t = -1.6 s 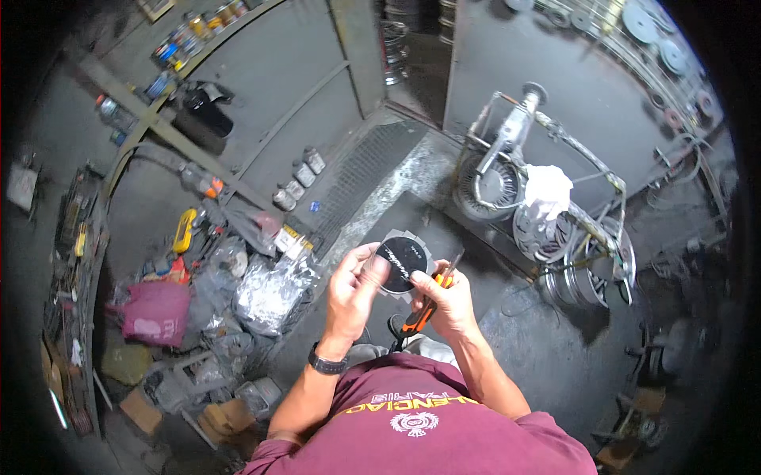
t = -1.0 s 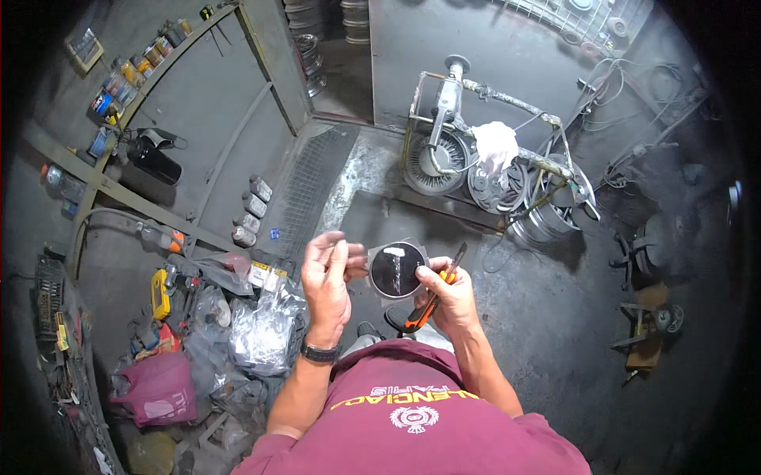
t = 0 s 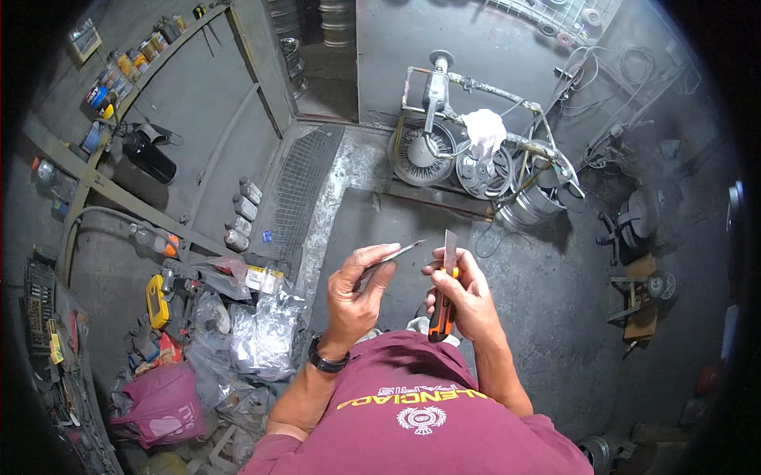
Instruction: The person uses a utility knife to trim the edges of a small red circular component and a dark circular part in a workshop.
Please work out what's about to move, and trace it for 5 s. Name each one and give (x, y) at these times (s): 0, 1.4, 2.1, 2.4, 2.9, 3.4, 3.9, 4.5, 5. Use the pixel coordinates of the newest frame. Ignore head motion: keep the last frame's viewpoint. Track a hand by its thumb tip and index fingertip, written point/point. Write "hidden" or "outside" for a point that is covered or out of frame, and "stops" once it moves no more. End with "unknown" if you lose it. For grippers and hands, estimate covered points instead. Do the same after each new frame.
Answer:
round black emblem with red adhesive backing: (390, 256) (409, 254) (413, 255) (401, 259) (382, 243) (390, 263) (389, 267) (405, 277) (407, 275)
orange and black utility knife: (445, 294) (444, 316) (434, 290) (436, 295) (472, 291) (430, 294) (423, 297) (429, 290) (433, 289)
left hand: (393, 268)/(393, 250) (406, 263)/(411, 251) (415, 276)/(404, 241) (398, 266)/(408, 249) (387, 246)/(384, 231) (393, 265)/(396, 234) (393, 274)/(396, 245) (406, 286)/(410, 256) (409, 281)/(414, 254)
right hand: (435, 270)/(434, 256) (445, 280)/(424, 274) (417, 288)/(425, 269) (411, 296)/(427, 266) (482, 274)/(475, 244) (420, 303)/(427, 274) (412, 307)/(422, 276) (417, 301)/(428, 271) (421, 300)/(433, 272)

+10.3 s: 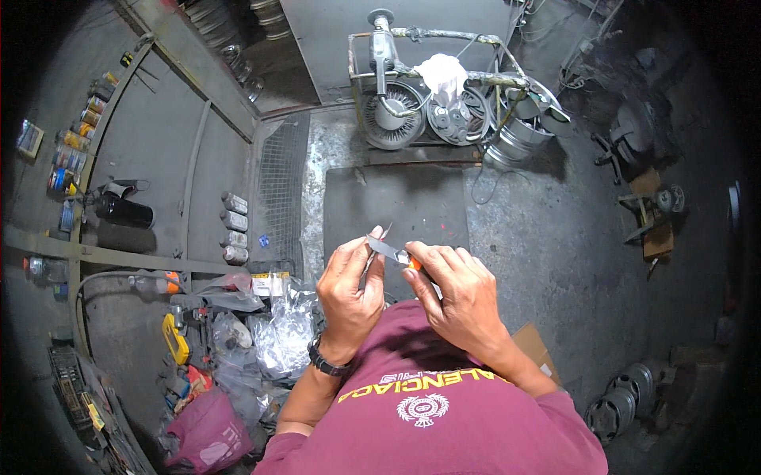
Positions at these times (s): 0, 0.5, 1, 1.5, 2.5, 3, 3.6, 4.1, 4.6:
left hand: (380, 257)/(377, 230) (376, 255)/(374, 230) (383, 258)/(380, 235) (367, 253)/(370, 225) (375, 257)/(375, 227) (379, 256)/(378, 232) (382, 259)/(382, 241) (385, 256)/(379, 239) (391, 258)/(391, 240)

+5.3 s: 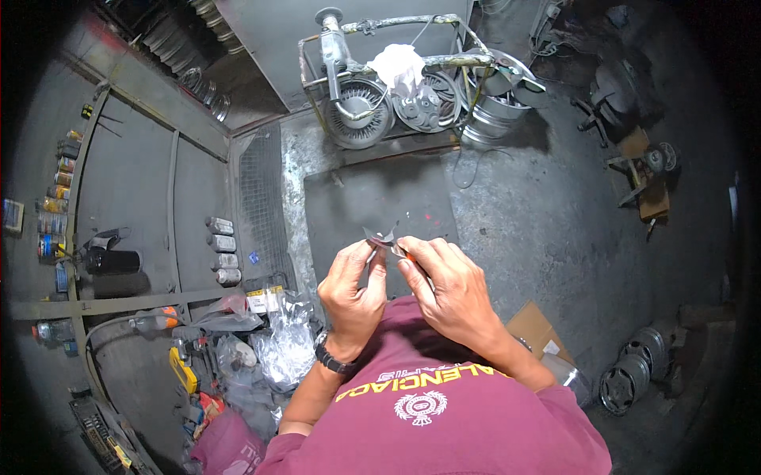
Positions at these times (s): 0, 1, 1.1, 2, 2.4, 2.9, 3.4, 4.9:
round black emblem with red adhesive backing: (373, 258) (452, 177) (458, 172) (487, 165) (473, 151) (471, 156) (480, 170) (487, 174)
orange and black utility knife: (407, 255) (484, 176) (491, 172) (514, 163) (501, 151) (500, 157) (521, 173) (518, 191)
left hand: (381, 259)/(377, 241) (454, 185)/(457, 165) (459, 179)/(462, 161) (484, 171)/(492, 153) (471, 159)/(479, 141) (469, 162)/(475, 145) (478, 166)/(468, 153) (490, 178)/(491, 166)
right hand: (406, 266)/(407, 244) (483, 181)/(481, 169) (489, 178)/(487, 167) (512, 166)/(509, 155) (502, 158)/(499, 147) (501, 160)/(498, 152) (500, 176)/(503, 166) (515, 199)/(518, 183)

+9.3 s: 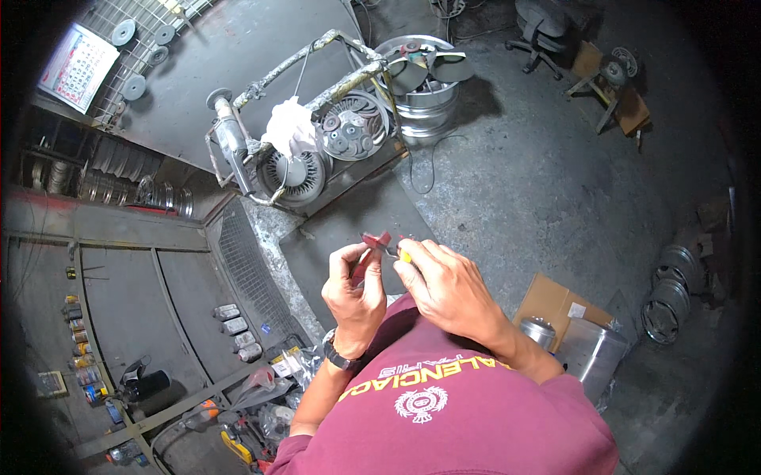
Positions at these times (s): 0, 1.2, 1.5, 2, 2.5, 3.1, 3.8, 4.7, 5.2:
round black emblem with red adhesive backing: (364, 262) (360, 261) (359, 261) (357, 263) (362, 263) (385, 271) (367, 258) (363, 252) (372, 257)
orange and black utility knife: (405, 258) (410, 258) (410, 258) (406, 255) (402, 252) (422, 241) (414, 245) (411, 257) (408, 254)
right hand: (402, 266)/(407, 253) (407, 268)/(410, 249) (407, 268)/(410, 250) (402, 264)/(403, 252) (400, 261)/(400, 250) (400, 255)/(402, 249) (411, 258)/(412, 236) (413, 269)/(414, 245) (407, 269)/(411, 255)

